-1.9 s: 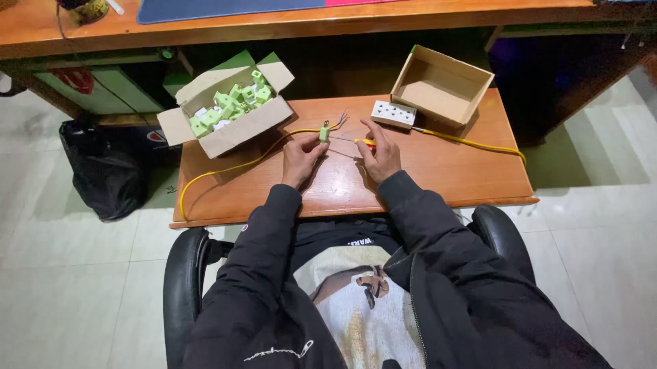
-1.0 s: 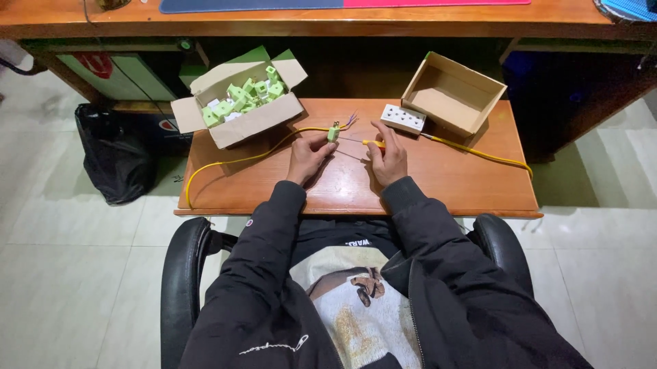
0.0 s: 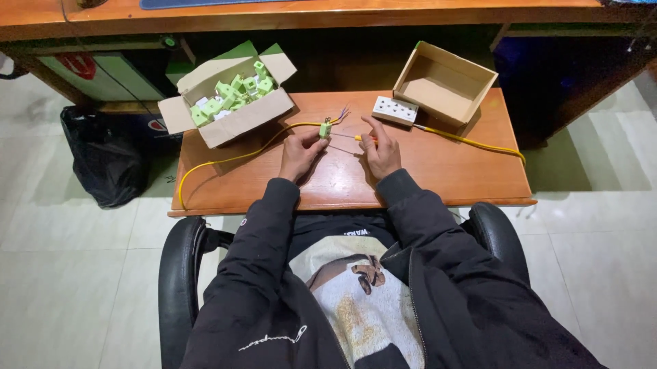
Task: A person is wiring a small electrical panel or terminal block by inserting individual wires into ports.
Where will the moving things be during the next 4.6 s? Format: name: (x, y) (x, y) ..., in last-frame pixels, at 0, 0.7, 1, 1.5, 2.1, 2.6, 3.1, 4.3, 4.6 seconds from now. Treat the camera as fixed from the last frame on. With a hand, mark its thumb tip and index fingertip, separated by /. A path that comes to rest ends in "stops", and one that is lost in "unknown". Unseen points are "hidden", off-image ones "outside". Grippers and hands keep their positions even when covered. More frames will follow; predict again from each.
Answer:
green plug body: (325, 129) (325, 130) (324, 130) (325, 128) (334, 128) (338, 133) stops
left hand: (328, 141)/(325, 125) (327, 141)/(324, 126) (327, 141)/(323, 127) (328, 139)/(323, 124) (336, 138)/(333, 123) (335, 135)/(337, 126) (347, 143)/(337, 130) (342, 141)/(339, 129) (343, 136)/(341, 129)
right hand: (362, 135)/(361, 116) (358, 136)/(363, 110) (363, 133)/(363, 110) (362, 134)/(364, 112) (367, 134)/(368, 117) (373, 133)/(371, 125) (373, 133)/(369, 132) (363, 142)/(370, 142) (358, 146)/(364, 143)

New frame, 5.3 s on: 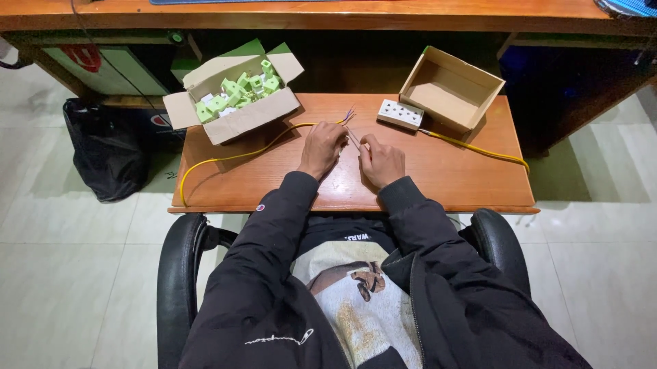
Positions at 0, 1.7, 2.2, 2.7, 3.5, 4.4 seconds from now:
left hand: (347, 138)/(347, 135) (220, 325)/(210, 321) unknown
right hand: (362, 147)/(365, 143) (378, 249)/(379, 224) unknown

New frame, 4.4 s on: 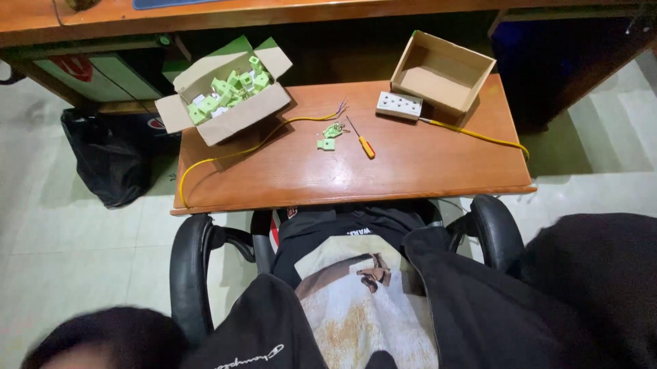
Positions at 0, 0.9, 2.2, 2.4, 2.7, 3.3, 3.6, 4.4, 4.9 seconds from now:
yellow-handled screwdriver: (362, 139) (362, 139) (362, 139) (362, 139) (362, 139) (362, 139) (362, 139) (353, 122) (351, 120)

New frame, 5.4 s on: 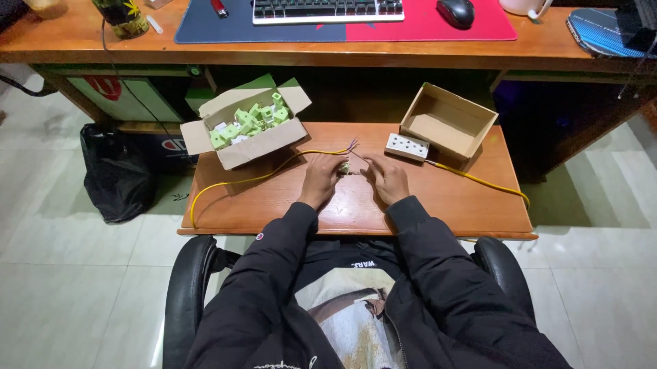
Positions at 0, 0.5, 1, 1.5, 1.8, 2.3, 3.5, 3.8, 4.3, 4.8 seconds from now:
left hand: (344, 166)/(347, 161) (344, 157)/(347, 151) (341, 156)/(342, 149) (342, 157)/(342, 149) (342, 157)/(342, 148) (345, 161)/(347, 152) (345, 164)/(344, 150) stops
right hand: (371, 162)/(362, 154) (368, 163)/(359, 155) (370, 161)/(369, 158) (369, 162)/(368, 159) (369, 162)/(368, 160) (379, 156)/(373, 152) (379, 160)/(377, 145) (379, 156)/(373, 148) stops

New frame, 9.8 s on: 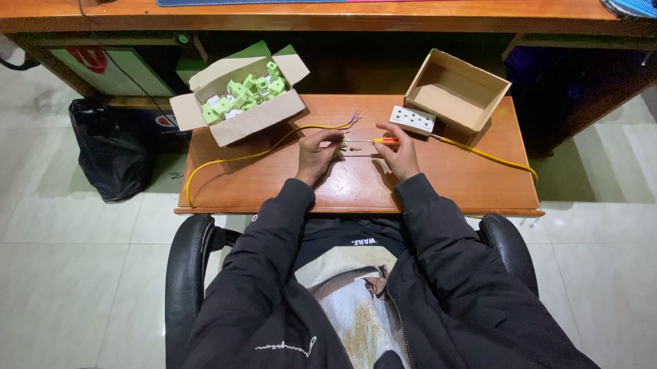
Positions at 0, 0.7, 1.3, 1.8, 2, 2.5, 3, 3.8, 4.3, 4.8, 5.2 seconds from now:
right hand: (375, 143)/(377, 121) (386, 132)/(386, 123) (384, 130)/(381, 124) (379, 133)/(374, 133) stops

